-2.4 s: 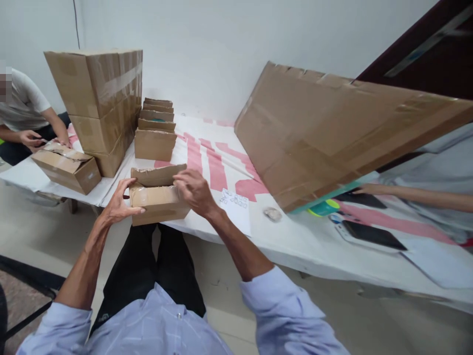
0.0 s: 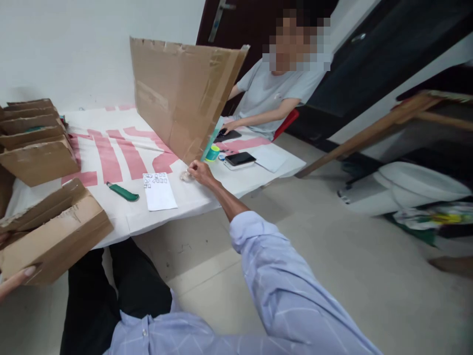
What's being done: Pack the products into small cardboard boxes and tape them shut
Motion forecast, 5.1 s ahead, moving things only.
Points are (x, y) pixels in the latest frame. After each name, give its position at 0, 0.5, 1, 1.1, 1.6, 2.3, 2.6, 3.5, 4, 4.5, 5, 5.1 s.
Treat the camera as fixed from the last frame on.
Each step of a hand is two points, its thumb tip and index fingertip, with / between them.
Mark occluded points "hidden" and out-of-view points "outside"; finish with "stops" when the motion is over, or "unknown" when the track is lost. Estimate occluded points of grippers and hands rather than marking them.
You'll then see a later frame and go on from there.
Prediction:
small open cardboard box: hidden hidden (57, 234) (64, 233) (68, 237) (67, 241) (65, 243) (64, 247) (62, 248) (62, 239) (56, 236) (56, 236)
crumpled wad of clear tape: (186, 177) (187, 176) (185, 179) (185, 182) (180, 186) (177, 190) (175, 192) (175, 192) (175, 192) (175, 192) (182, 178) (183, 177)
right hand: (189, 170)/(191, 171) (187, 172)/(189, 170) (187, 174)/(186, 180) (187, 178)/(186, 184) (183, 182)/(182, 187) (172, 179)/(168, 177) (87, 220)/(78, 221) (75, 222)/(80, 230) (82, 233)/(85, 239) (137, 190)/(142, 194) (188, 174)/(190, 176) (187, 175)/(189, 176)

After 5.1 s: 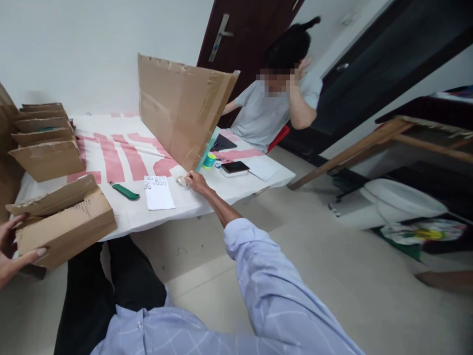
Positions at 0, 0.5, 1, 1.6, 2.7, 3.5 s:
small open cardboard box: (64, 224) (64, 224) (63, 223) (64, 224) (81, 227) (81, 230)
left hand: (46, 244)/(29, 215) (46, 245)/(30, 216) (43, 244)/(29, 220) (43, 244)/(31, 220) (54, 258)/(37, 221) (37, 272)/(34, 225)
right hand: (186, 178)/(187, 180) (184, 177)/(184, 179) (179, 176)/(181, 175) (176, 178)/(175, 179) (137, 180)/(134, 173) (101, 248)/(96, 254)

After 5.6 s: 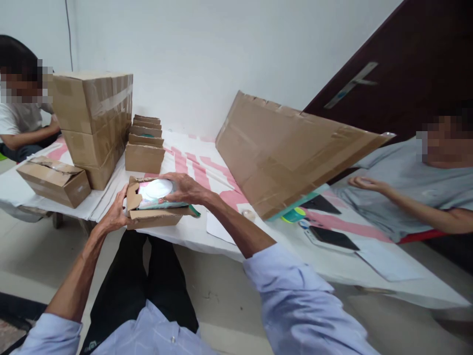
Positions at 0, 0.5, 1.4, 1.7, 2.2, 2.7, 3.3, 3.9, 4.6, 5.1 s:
small open cardboard box: hidden (153, 209) (153, 209) (153, 209) (153, 209) (146, 197) (148, 215) (147, 183) (138, 177) (138, 171)
pack of wet wipes: (157, 192) (166, 178) (154, 186) (156, 178) (146, 113) (135, 155) (147, 168) (146, 162) hidden hidden
right hand: (162, 201)/(156, 180) (172, 177)/(166, 156) (170, 182)/(165, 183) (172, 174)/(167, 175) (187, 156)/(186, 139) (169, 193)/(164, 186) (176, 202)/(168, 198) (169, 185)/(169, 191) (163, 183)/(159, 186) (157, 207)/(155, 206)

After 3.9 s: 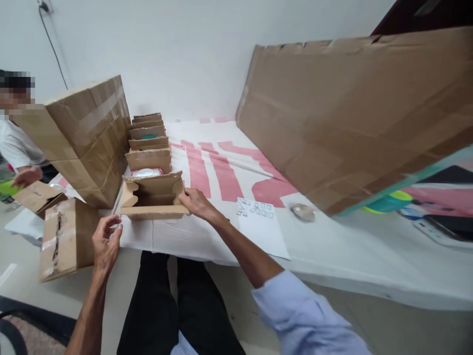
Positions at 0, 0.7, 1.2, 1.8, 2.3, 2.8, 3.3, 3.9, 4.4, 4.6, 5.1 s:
small open cardboard box: (153, 197) (144, 190) (144, 182) (140, 179) (142, 178) (140, 182) (143, 183) (139, 178) (140, 183) (146, 184) (146, 184)
left hand: (120, 224)/(118, 218) (153, 206)/(150, 212) (151, 197)/(148, 203) (146, 194)/(143, 203) (150, 192)/(147, 202) (144, 199)/(140, 206) (139, 202)/(124, 194) (138, 196)/(120, 192) (137, 204)/(125, 194) (122, 228)/(117, 220) (110, 260)/(109, 254)
right hand: (180, 195)/(180, 203) (173, 192)/(170, 196) (173, 219)/(170, 218) (172, 220)/(170, 218) (172, 221)/(170, 219) (158, 198)/(164, 185) (161, 200)/(166, 189) (157, 192)/(162, 184) (162, 200)/(165, 190) (171, 210)/(173, 199) (168, 217)/(170, 207)

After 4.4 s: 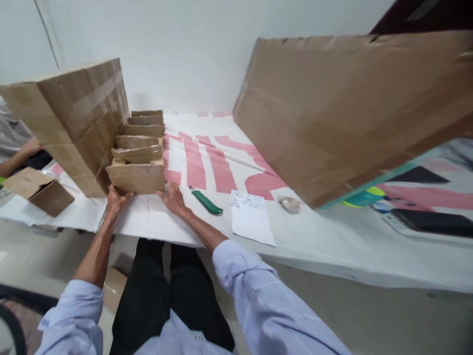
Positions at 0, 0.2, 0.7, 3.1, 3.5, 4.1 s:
small open cardboard box: (137, 172) (143, 173) (143, 173) (152, 160) (152, 149) (150, 154)
small cardboard box with raised flaps: (138, 142) (138, 142) (138, 142) (145, 129) (144, 124) (144, 124)
left hand: (133, 193)/(122, 183) (118, 216)/(113, 208) (107, 246)/(105, 241) (149, 173)/(147, 182) (149, 162)/(146, 171) (152, 171)/(148, 173)
right hand: (158, 190)/(162, 180) (168, 199)/(170, 189) (164, 206)/(166, 196) (167, 117)/(164, 127) (174, 121)/(172, 133) (171, 170)/(170, 172)

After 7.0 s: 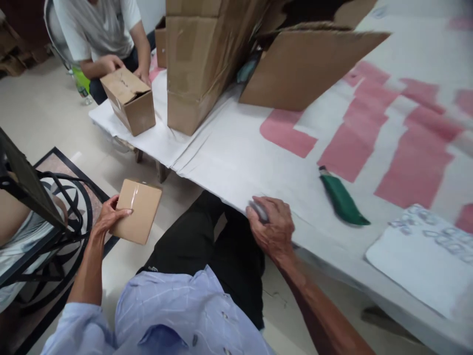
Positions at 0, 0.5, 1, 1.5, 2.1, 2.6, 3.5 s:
small taped cardboard box with white label: (137, 211) (232, 177) (241, 172) (270, 179) (291, 185) (301, 173) (322, 177)
left hand: (133, 212)/(128, 198) (209, 190)/(235, 151) (208, 185)/(202, 125) (226, 208)/(222, 133) (252, 215)/(250, 146) (260, 213)/(295, 148) (285, 223)/(332, 152)
right hand: (249, 207)/(249, 200) (273, 209)/(291, 165) (258, 206)/(272, 184) (284, 208)/(278, 199) (367, 209)/(389, 188) (431, 207)/(419, 176) (330, 178)/(311, 187)

